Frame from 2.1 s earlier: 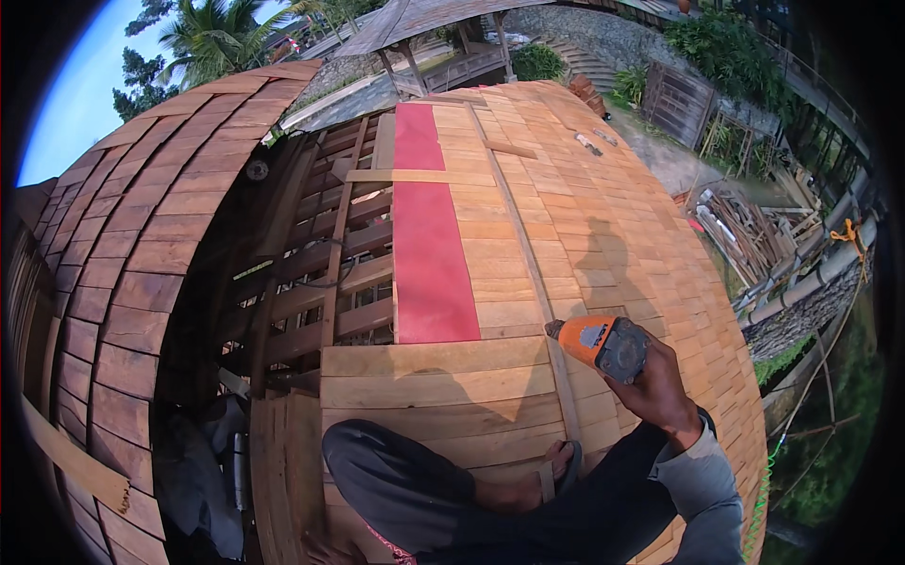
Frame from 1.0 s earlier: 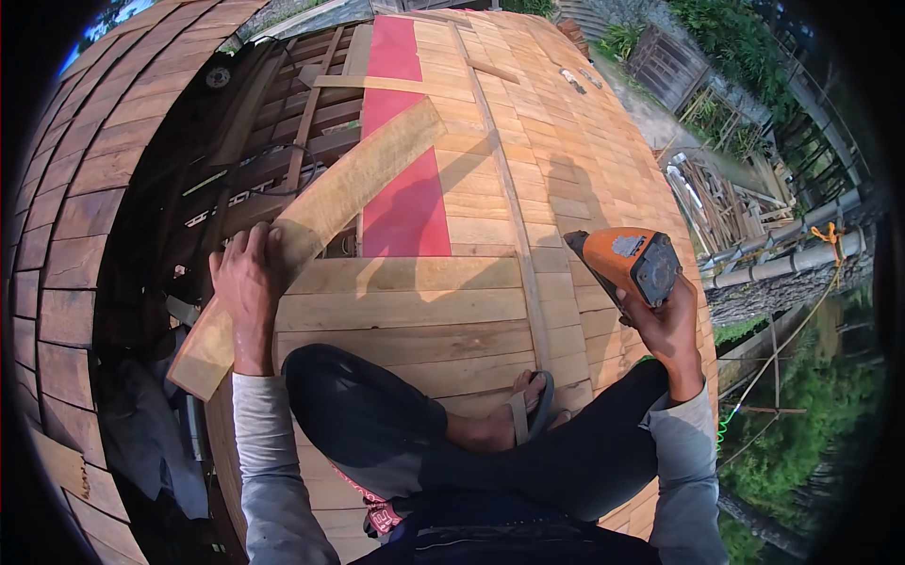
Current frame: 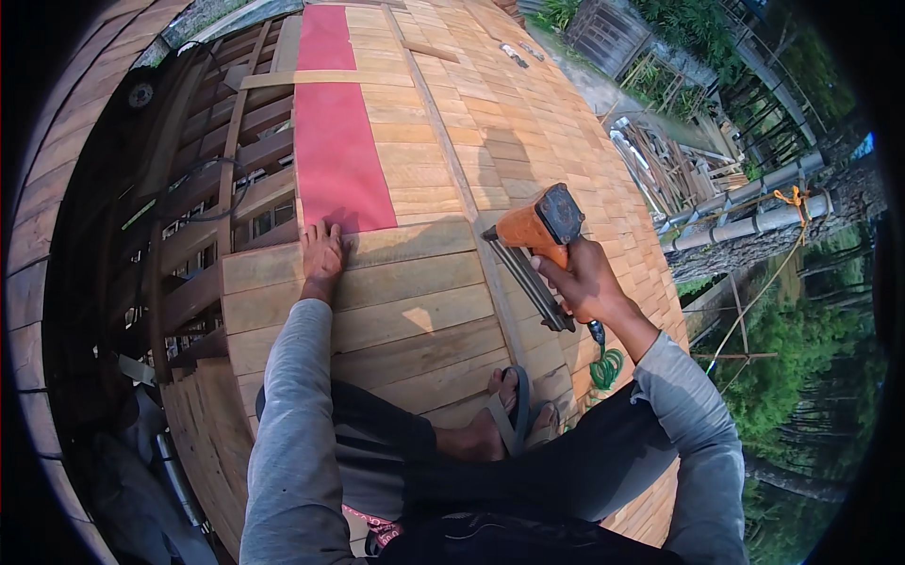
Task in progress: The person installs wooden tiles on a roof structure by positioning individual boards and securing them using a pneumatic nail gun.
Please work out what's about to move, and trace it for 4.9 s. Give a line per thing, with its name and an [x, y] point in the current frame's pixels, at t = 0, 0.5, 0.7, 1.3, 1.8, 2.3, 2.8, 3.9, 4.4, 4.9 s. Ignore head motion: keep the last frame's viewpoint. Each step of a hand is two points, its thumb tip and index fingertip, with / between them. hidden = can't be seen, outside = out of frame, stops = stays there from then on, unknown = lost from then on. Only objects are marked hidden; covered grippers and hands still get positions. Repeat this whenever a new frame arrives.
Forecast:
orange pneumatic nail gun: [540, 233] [443, 244] [451, 240] [422, 229] [276, 228] [238, 241] [253, 224] [562, 277] [571, 242] [553, 237]
wooden shingle board: [345, 253] [342, 259] [347, 257] [311, 270] [348, 255] stops
green coiled air hose: [605, 369] [519, 360] [530, 360] [523, 358] [476, 368] [443, 390] [462, 372] [703, 361] [670, 374] [632, 387]
left hand: [348, 237]/[337, 227] [352, 242]/[341, 236] [354, 241]/[343, 234] [345, 245]/[333, 244] [464, 374]/[434, 369] [468, 377]/[447, 364] [462, 373]/[432, 365] [272, 323]/[225, 299] [265, 329]/[222, 316] [259, 351]/[223, 338]
right hand: [537, 262]/[544, 250] [439, 258]/[448, 244] [444, 258]/[451, 246] [424, 246]/[429, 232] [286, 249]/[290, 231] [245, 261]/[247, 245] [265, 248]/[265, 222] [594, 302]/[598, 281] [581, 267]/[588, 248] [563, 252]/[561, 223]

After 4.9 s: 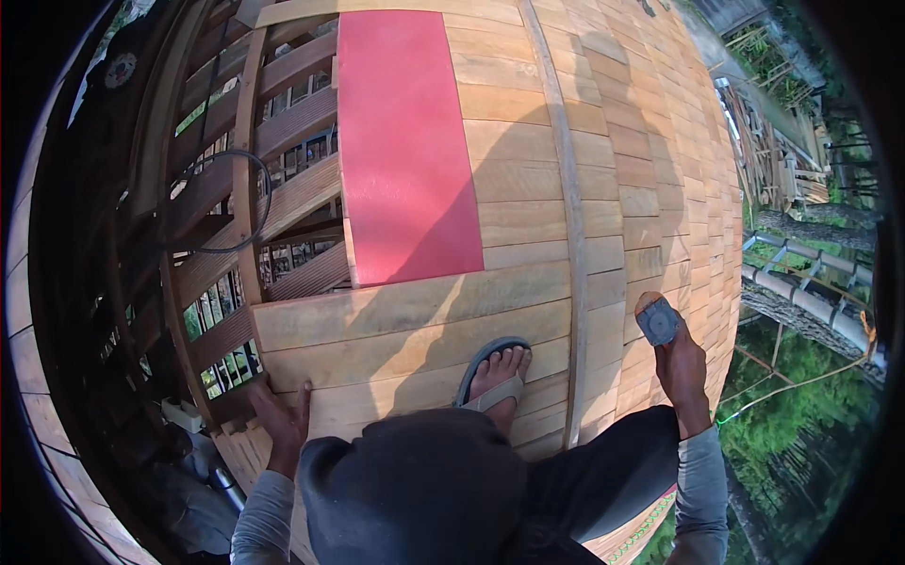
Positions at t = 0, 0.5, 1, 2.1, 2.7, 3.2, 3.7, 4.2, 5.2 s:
orange pneumatic nail gun: [656, 321] [520, 257] [483, 200] [453, 207] [518, 159] [749, 253] [718, 232] [642, 179] [524, 248]
wooden shingle board: hidden hidden hidden hidden [252, 360] [389, 236] [414, 226] [406, 241] [402, 237]
green coiled air hose: [643, 525] [643, 338] [659, 246] [629, 283] [589, 503] [586, 529] [587, 537] [630, 399] hidden
left hand: [305, 386]/[264, 373] [324, 406]/[281, 389] [317, 381]/[291, 365] [285, 474]/[269, 480] [217, 512]/[222, 493] [442, 221]/[423, 213] [468, 214]/[452, 206] [465, 234]/[451, 217] [450, 228]/[452, 217]
right hand: [658, 343]/[672, 309] [534, 278]/[540, 245] [510, 215]/[510, 195] [478, 216]/[479, 212] [548, 208]/[547, 183] [735, 283]/[752, 269] [706, 272]/[726, 244] [621, 222]/[637, 196] [528, 271]/[531, 244]

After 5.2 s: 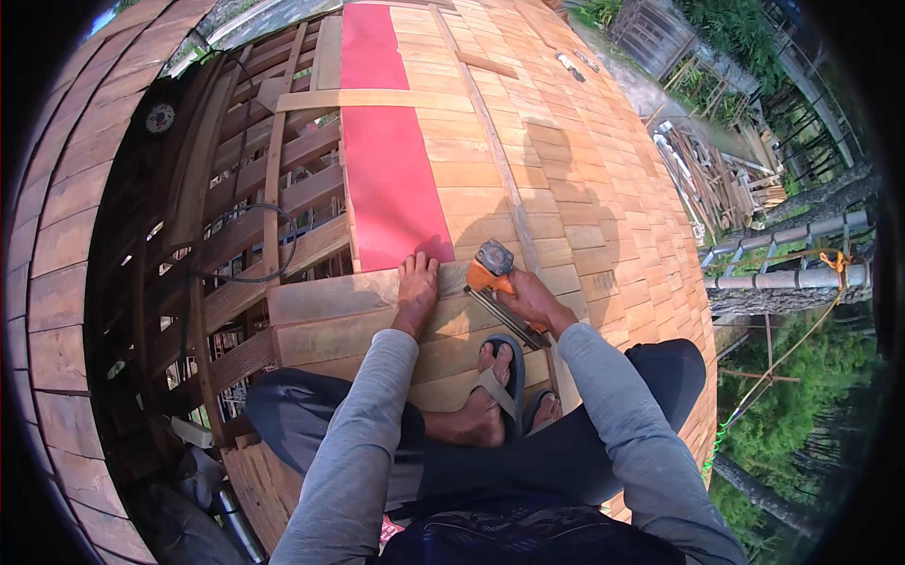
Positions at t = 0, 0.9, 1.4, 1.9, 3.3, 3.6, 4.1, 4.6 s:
orange pneumatic nail gun: [491, 274] [319, 272] [296, 290] [298, 273] [580, 231] [601, 223] [580, 239] [619, 257]
wooden shingle board: hidden hidden hidden hidden hidden hidden [312, 523] [173, 487]
black cable: [247, 243] [247, 243] [247, 243] [247, 243] [117, 280] [171, 370] stops
left hand: [433, 272]/[433, 264] [502, 447]/[484, 435] [493, 475]/[476, 451] [486, 480]/[467, 452] [115, 288]/[110, 295] [184, 446]/[181, 436] [338, 532]/[312, 538] [202, 535]/[190, 533]
right hand: [496, 290]/[496, 271] [333, 294]/[333, 278] [308, 309]/[303, 294] [307, 291]/[307, 272] [582, 246]/[583, 238] [596, 244]/[600, 242] [582, 263]/[583, 254] [617, 284]/[621, 259]

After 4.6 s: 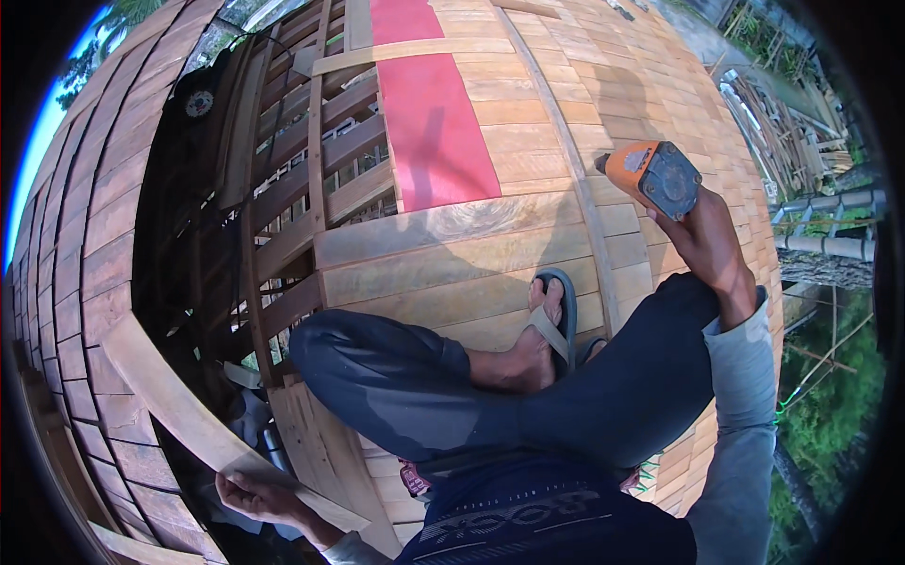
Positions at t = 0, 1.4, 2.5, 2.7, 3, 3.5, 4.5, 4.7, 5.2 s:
orange pneumatic nail gun: [652, 178] [646, 168] [518, 176] [514, 182] [514, 160] [524, 173] [413, 174] [339, 170] [328, 194]
wooden shingle board: [212, 431] [437, 195] [440, 206] [439, 206] [435, 200] stops
green coiled air hose: hidden hidden hidden hidden [610, 302] [615, 308] [555, 306] [508, 310] [522, 326]
left hand: [233, 474]/[224, 473] [463, 179]/[453, 174] [464, 193]/[454, 178] [462, 194]/[456, 179] [459, 188]/[458, 177] [457, 185]/[440, 155] [508, 226]/[488, 217] [470, 204]/[439, 214] [454, 210]/[417, 227]
right hand: [651, 209]/[654, 180] [647, 195]/[653, 175] [520, 197]/[526, 174] [520, 203]/[526, 181] [517, 179]/[520, 162] [525, 189]/[533, 179] [420, 192]/[426, 183] [346, 190]/[353, 183] [339, 209]/[344, 198]

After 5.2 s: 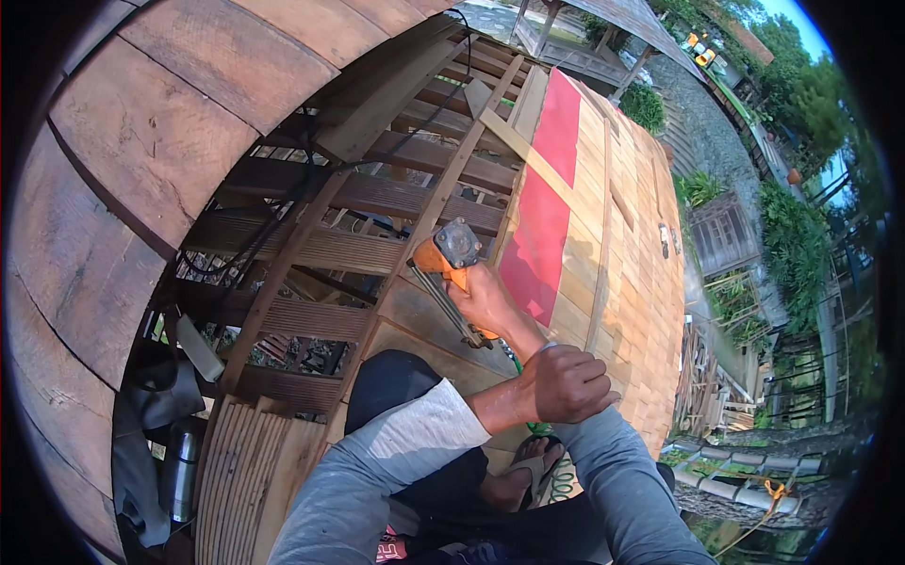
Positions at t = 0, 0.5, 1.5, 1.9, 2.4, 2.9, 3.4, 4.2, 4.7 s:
orange pneumatic nail gun: [448, 254] [619, 338] [664, 395] [658, 389] [625, 359] [604, 365] [603, 364] [627, 388] [607, 364]
small bundle of wooden boards: [389, 92] [389, 92] [389, 92] [389, 92] [389, 92] [389, 92] [389, 92] [399, 185] [405, 168]
green coiled air hose: [561, 477] [593, 472] outside outside [620, 550] [617, 541] hidden hidden [627, 452]
left hand: [611, 395]/[583, 390] [381, 392]/[358, 383] [269, 500]/[231, 487] [252, 483]/[207, 458] [256, 500]/[223, 470] [257, 498]/[227, 478] [260, 503]/[235, 490] [410, 160]/[396, 146] [415, 157]/[394, 128]
right hand: [450, 279]/[456, 271] [610, 356]/[608, 350] [657, 414]/[666, 398] [651, 411]/[665, 392] [622, 385]/[633, 370] [606, 385]/[614, 373] [602, 379]/[609, 368] [627, 399]/[628, 393] [605, 378]/[613, 370]

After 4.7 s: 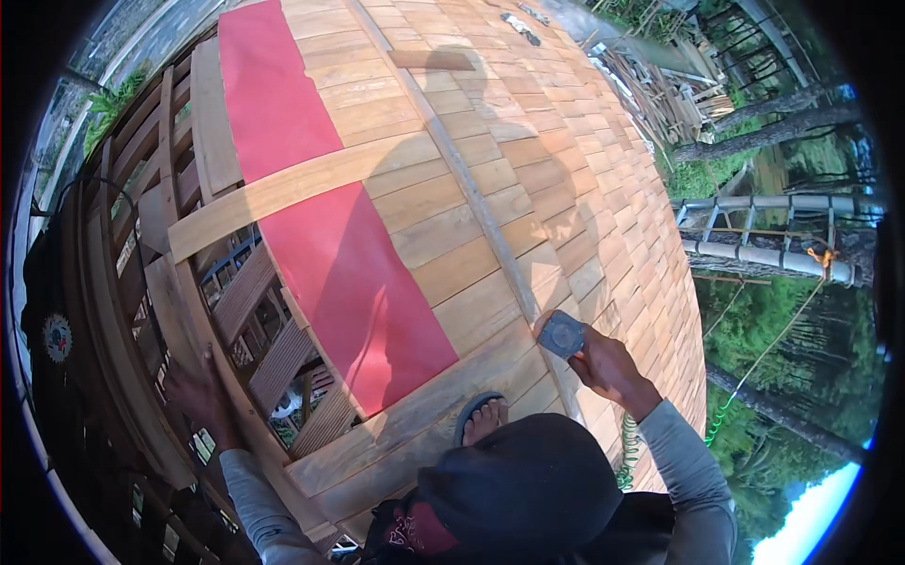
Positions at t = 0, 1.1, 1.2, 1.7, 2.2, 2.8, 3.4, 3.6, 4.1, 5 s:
orange pneumatic nail gun: [561, 335] [513, 322] [523, 318] [571, 336] [566, 326] [552, 310] [489, 343] [487, 344] [495, 328] [280, 443]
wooden shingle board: hidden [234, 314] [364, 324] [411, 365] [397, 362] [392, 366] [386, 373] [387, 373] [379, 371] [381, 412]
small bundle of wooden boards: [212, 388] [227, 420] stops
green coiled air hose: [628, 452] [643, 419] [643, 421] [605, 449] [606, 441] [598, 429] [592, 429] [590, 429] [584, 429] [522, 507]
left hand: [204, 355]/[169, 358] [220, 415]/[197, 374] [328, 361]/[317, 327] [402, 367]/[396, 355] [389, 357]/[378, 354] [394, 355]/[383, 352] [400, 353]/[385, 352] [400, 355]/[387, 354] [408, 346]/[395, 345] [436, 364]/[420, 346]
right hand: [567, 359]/[573, 334] [522, 345]/[524, 321] [528, 345]/[532, 322] [565, 359]/[568, 344] [562, 352]/[566, 334] [547, 333]/[552, 318] [498, 367]/[498, 343] [497, 368]/[496, 345] [497, 348]/[495, 332] [308, 451]/[288, 431]

